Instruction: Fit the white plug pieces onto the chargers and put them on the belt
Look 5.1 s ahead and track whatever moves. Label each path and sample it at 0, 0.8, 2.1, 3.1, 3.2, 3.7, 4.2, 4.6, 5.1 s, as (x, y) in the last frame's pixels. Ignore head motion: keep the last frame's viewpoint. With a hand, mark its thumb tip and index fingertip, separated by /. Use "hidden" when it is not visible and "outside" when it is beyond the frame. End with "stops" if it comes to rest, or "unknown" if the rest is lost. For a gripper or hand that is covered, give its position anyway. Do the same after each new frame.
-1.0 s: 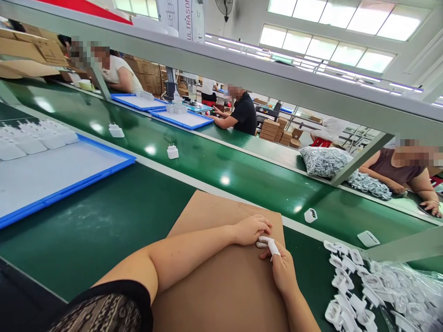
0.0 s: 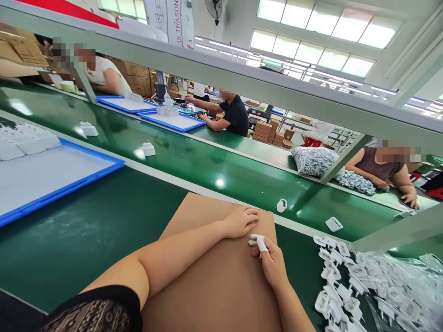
white charger body: (282, 205) (282, 205) (255, 236) (257, 242) (257, 244) (255, 240) stops
white charger body: (334, 224) (334, 224) (334, 224) (334, 224) (334, 224) (270, 200) (293, 290) (258, 273) (250, 265)
white plug piece: hidden hidden (277, 242) (287, 246) (288, 249) (281, 250) (312, 250) (271, 267) (253, 264)
left hand: (255, 225)/(261, 223) (255, 225)/(258, 226) (256, 244)/(260, 225) (262, 253)/(256, 230) (261, 231)/(256, 221) (270, 207)/(267, 194) (269, 279)/(289, 270) (257, 279)/(260, 261) (257, 273)/(260, 266)
right hand: (259, 245)/(251, 240) (281, 237)/(276, 229) (277, 235)/(275, 229) (279, 250)/(276, 237) (280, 256)/(274, 241) (274, 251)/(269, 242) (295, 239)/(296, 229) (270, 255)/(269, 244) (267, 267)/(255, 258)

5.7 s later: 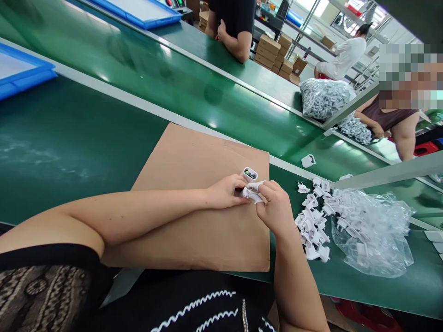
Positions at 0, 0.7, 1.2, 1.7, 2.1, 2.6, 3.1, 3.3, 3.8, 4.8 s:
white charger body: (246, 193) (273, 217) hidden (209, 82) hidden hidden hidden hidden hidden hidden
white charger body: (308, 160) (308, 160) (308, 160) (308, 160) (308, 160) (267, 174) (256, 198) (253, 196) (251, 196) (253, 205)
white plug piece: (250, 192) (274, 210) hidden (208, 76) hidden hidden hidden hidden hidden hidden
white plug piece: hidden hidden hidden (302, 180) (295, 176) (298, 178) (281, 192) (259, 198) (255, 196) (255, 201)
left hand: (252, 200)/(252, 197) (258, 207)/(258, 198) (229, 147)/(229, 140) (206, 102)/(189, 84) (267, 150)/(282, 137) (269, 182)/(264, 172) (256, 210)/(256, 197) (256, 207)/(253, 198) (256, 205)/(252, 198) (254, 210)/(253, 204)
right hand: (261, 198)/(254, 199) (264, 202)/(253, 193) (294, 184)/(301, 176) (295, 181)/(296, 175) (288, 178)/(290, 173) (294, 176)/(293, 173) (276, 189)/(279, 183) (269, 201)/(259, 194) (264, 201)/(256, 194) (259, 196)/(256, 189)

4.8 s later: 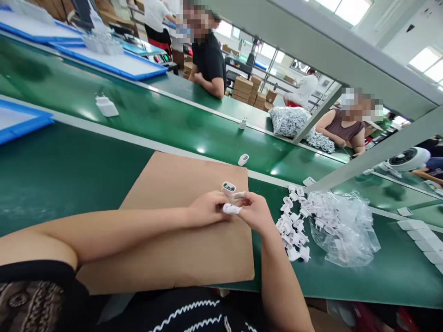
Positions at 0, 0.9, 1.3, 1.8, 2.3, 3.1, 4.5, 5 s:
white charger body: (228, 210) (106, 108) stops
white charger body: (243, 160) (243, 160) (234, 146) (232, 210) (226, 197) (219, 195) (233, 211) (213, 140)
white plug piece: (230, 207) (99, 100) stops
white plug piece: hidden (280, 187) (271, 189) (261, 194) (235, 192) (217, 194) (235, 206) (214, 137)
left hand: (233, 217)/(232, 212) (227, 152)/(224, 136) (229, 153)/(231, 146) (232, 212)/(236, 206) (231, 208)/(234, 190) (233, 207)/(228, 201) (232, 214)/(231, 208) (211, 146)/(205, 143)
right hand: (236, 204)/(234, 198) (271, 189)/(269, 186) (259, 186)/(260, 189) (261, 181)/(255, 184) (241, 194)/(243, 185) (236, 200)/(230, 195) (255, 185)/(256, 178) (280, 202)/(279, 192)

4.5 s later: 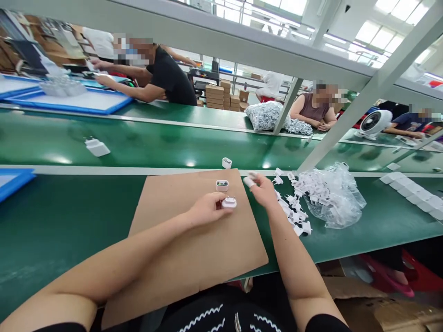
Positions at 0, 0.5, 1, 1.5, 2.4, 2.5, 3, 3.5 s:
white charger body: (229, 204) (196, 151) (180, 155) stops
white charger body: (227, 163) (227, 163) (214, 160) (218, 176) (223, 199) stops
white plug piece: (229, 199) (198, 148) (179, 150) stops
white plug piece: hidden (271, 187) (261, 186) (250, 182) (227, 197) stops
left hand: (232, 211)/(231, 206) (197, 157)/(192, 155) (217, 163)/(208, 158) (228, 203)/(237, 197) (234, 204)/(230, 201) stops
right hand: (246, 180)/(246, 174) (274, 189)/(271, 181) (260, 186)/(262, 178) (248, 184)/(250, 180) (234, 197)/(230, 194) (234, 197)/(229, 195) (241, 201)/(231, 200) (242, 201)/(230, 196)

